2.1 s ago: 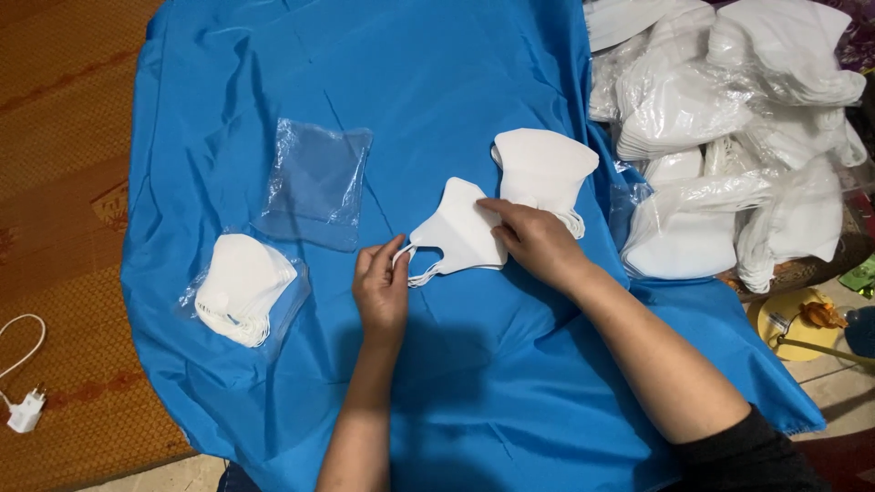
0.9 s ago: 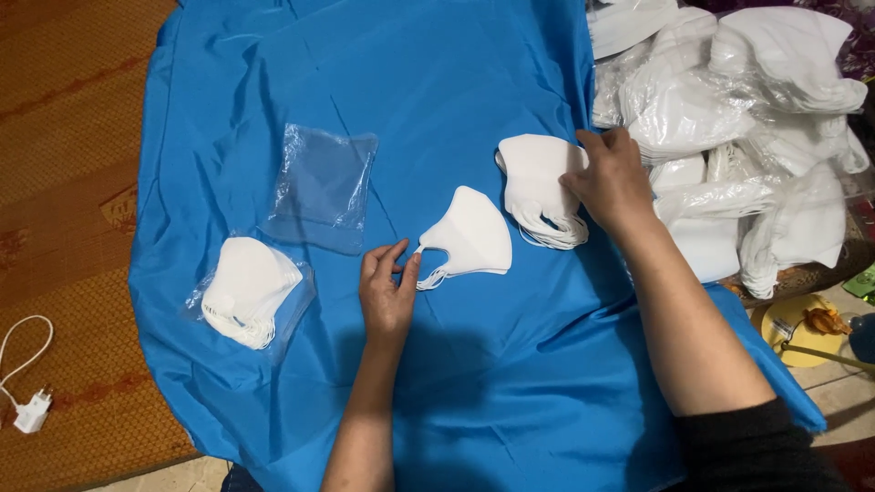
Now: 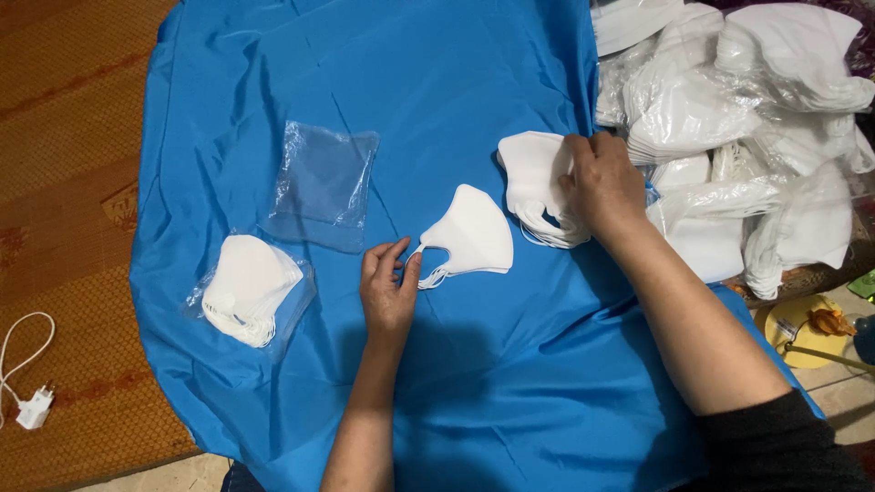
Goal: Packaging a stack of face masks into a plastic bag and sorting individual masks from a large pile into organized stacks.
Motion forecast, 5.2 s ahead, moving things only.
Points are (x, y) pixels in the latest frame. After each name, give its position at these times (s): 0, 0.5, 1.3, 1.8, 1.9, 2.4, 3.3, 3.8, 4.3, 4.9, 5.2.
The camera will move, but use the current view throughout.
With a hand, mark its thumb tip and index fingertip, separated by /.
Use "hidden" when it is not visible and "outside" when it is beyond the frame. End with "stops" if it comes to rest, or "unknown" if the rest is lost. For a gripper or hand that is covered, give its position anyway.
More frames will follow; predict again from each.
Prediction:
white face mask: (540, 172) (490, 207) (467, 230) (466, 230) (466, 230) (473, 230) (473, 230) (473, 230) hidden hidden hidden
white face mask: hidden (548, 168) (548, 168) (548, 168) (548, 168) (548, 168) (548, 168) (537, 178) (465, 226) stops
left hand: (416, 256)/(406, 241) (431, 279)/(408, 222) (412, 258)/(410, 243) (415, 261)/(414, 246) (416, 261)/(413, 245) (418, 256)/(405, 240) (417, 256)/(406, 238) (418, 254)/(408, 234) (418, 263)/(400, 229) (416, 257)/(413, 240) (417, 259)/(416, 242)
right hand: (568, 181)/(572, 143) (534, 206)/(530, 195) (507, 236)/(487, 211) (506, 236)/(485, 220) (506, 236)/(486, 219) (577, 173)/(585, 131) (575, 179)/(563, 137) (568, 165)/(565, 158) (504, 228)/(493, 192) (506, 229)/(486, 211) (512, 233)/(486, 217)

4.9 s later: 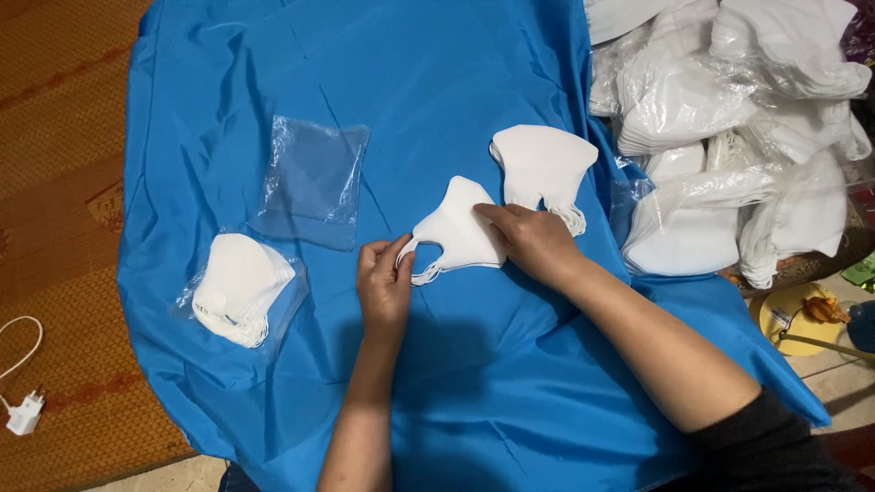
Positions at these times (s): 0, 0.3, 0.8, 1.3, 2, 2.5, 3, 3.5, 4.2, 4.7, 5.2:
white face mask: (541, 164) (541, 164) (541, 164) (541, 164) (524, 180) (455, 220) (458, 225) (457, 226) (468, 236) stops
white face mask: hidden hidden hidden hidden (538, 157) (538, 157) (538, 157) (538, 157) (538, 157) (534, 165) (489, 208)
left hand: (409, 253)/(405, 236) (410, 256)/(409, 239) (415, 253)/(402, 236) (407, 249)/(397, 234) (408, 250)/(398, 229) (413, 260)/(389, 222) (409, 255)/(403, 233) (410, 259)/(407, 236) (409, 250)/(399, 232) (390, 245)/(397, 231) (427, 274)/(410, 217)
right hand: (500, 225)/(479, 206) (506, 228)/(479, 212) (538, 185)/(529, 157) (565, 172)/(570, 130) (560, 159)/(560, 154) (498, 224)/(486, 179) (499, 227)/(478, 204) (500, 229)/(479, 213) (562, 176)/(578, 122) (565, 164)/(572, 139) (535, 202)/(533, 186)

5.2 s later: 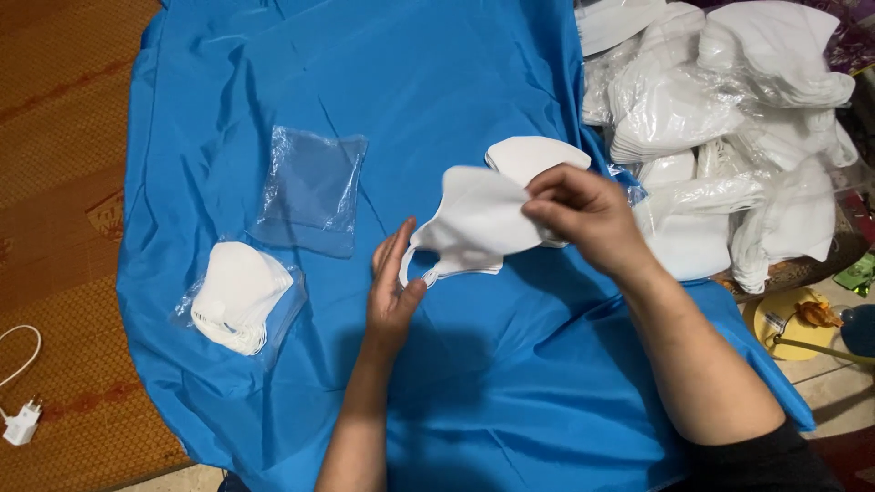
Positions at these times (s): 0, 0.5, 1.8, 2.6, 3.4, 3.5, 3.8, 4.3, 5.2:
white face mask: (481, 216) (456, 226) (463, 230) (463, 230) hidden hidden hidden hidden hidden
white face mask: (535, 156) (535, 156) (535, 156) (530, 174) (459, 214) (459, 219) (458, 226) (459, 230) (462, 232)
left hand: (423, 281)/(406, 225) (403, 259)/(394, 233) (405, 254)/(392, 238) (396, 252)/(389, 236) (407, 267)/(393, 238) (395, 260)/(385, 235) (401, 259)/(397, 239) (408, 262)/(400, 239) (389, 251)/(390, 237)
right hand: (529, 209)/(527, 193) (499, 231)/(484, 191) (559, 176)/(563, 131) (560, 171)/(558, 141) (500, 221)/(491, 182) (500, 221)/(488, 180) (499, 227)/(479, 197) (495, 230)/(476, 214) (560, 178)/(563, 128)

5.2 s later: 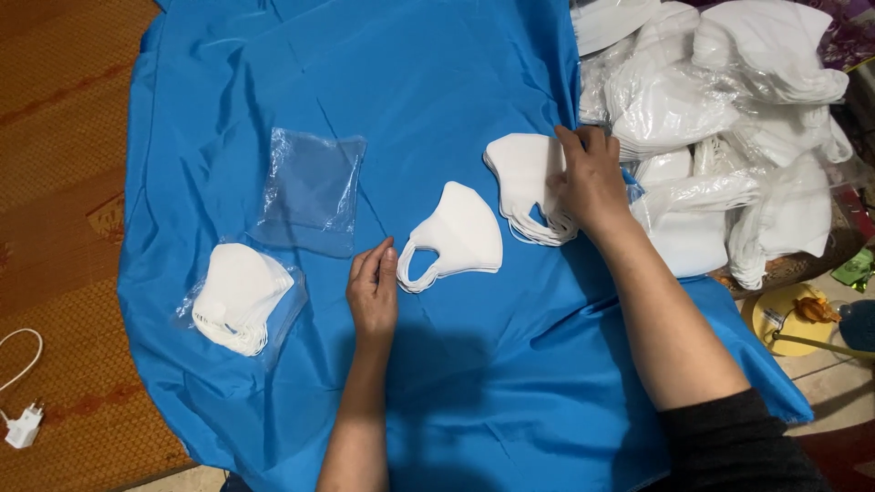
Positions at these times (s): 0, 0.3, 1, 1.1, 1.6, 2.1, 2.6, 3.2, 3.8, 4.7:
white face mask: (528, 174) (528, 174) (499, 188) (469, 209) (454, 224) (456, 229) (461, 229) (461, 229) (461, 229) hidden
white face mask: hidden hidden (530, 167) (530, 167) (530, 167) (530, 167) (530, 167) (530, 167) (530, 167) (476, 225)
left hand: (389, 252)/(389, 238) (389, 251)/(391, 238) (399, 272)/(390, 225) (413, 285)/(390, 225) (398, 259)/(388, 233) (412, 263)/(402, 240) (413, 257)/(397, 238) (404, 251)/(393, 237) (403, 252)/(393, 237) (439, 283)/(399, 225)
right hand: (557, 178)/(560, 129) (557, 180)/(560, 139) (533, 203)/(536, 179) (512, 220)/(509, 188) (493, 227)/(481, 185) (493, 229)/(476, 207) (520, 192)/(515, 173) (551, 183)/(563, 132) (551, 180)/(548, 131) (511, 204)/(505, 193)

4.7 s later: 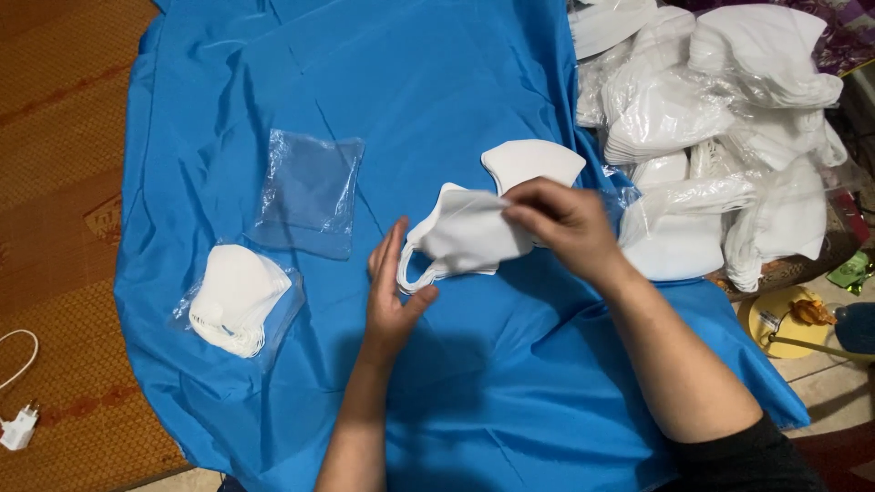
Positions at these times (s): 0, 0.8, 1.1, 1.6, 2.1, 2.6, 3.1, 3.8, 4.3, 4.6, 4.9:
white face mask: (473, 230) (454, 231) (455, 231) (458, 233) (458, 233) (458, 233) (458, 233) hidden hidden hidden hidden
white face mask: (532, 163) (532, 163) (532, 163) (532, 163) (532, 163) (522, 176) (498, 189) (452, 223) (452, 229) stops
left hand: (437, 286)/(397, 228) (412, 265)/(398, 242) (411, 266)/(400, 243) (412, 260)/(395, 241) (404, 253)/(391, 240) (403, 253)/(391, 238) (407, 259)/(397, 231) (399, 258)/(391, 234) (404, 265)/(400, 242) (402, 266)/(399, 244) (412, 261)/(394, 239)
right hand: (508, 208)/(503, 196) (486, 224)/(470, 201) (490, 225)/(471, 210) (521, 197)/(510, 169) (553, 183)/(565, 129) (553, 180)/(555, 143) (539, 183)/(540, 168) (494, 226)/(484, 187) (492, 229)/(471, 209) (491, 231)/(470, 212) (521, 196)/(511, 169)

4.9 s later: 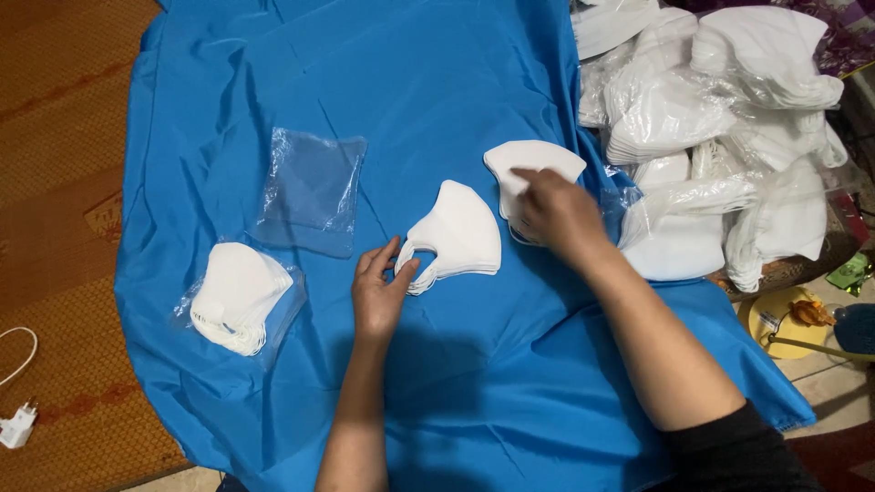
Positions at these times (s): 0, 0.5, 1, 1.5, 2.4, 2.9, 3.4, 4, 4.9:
white face mask: (529, 161) (529, 161) (523, 186) (457, 209) (455, 230) (458, 230) (458, 230) (458, 230) hidden
white face mask: hidden hidden (528, 166) (528, 166) (528, 166) (528, 166) (528, 166) (531, 171) (434, 218)
right hand: (524, 197)/(514, 169) (556, 188)/(562, 144) (560, 173)/(564, 166) (500, 224)/(491, 187) (495, 232)/(476, 212) (546, 182)/(542, 140) (553, 185)/(549, 138) (554, 166)/(550, 151) (492, 223)/(478, 186)

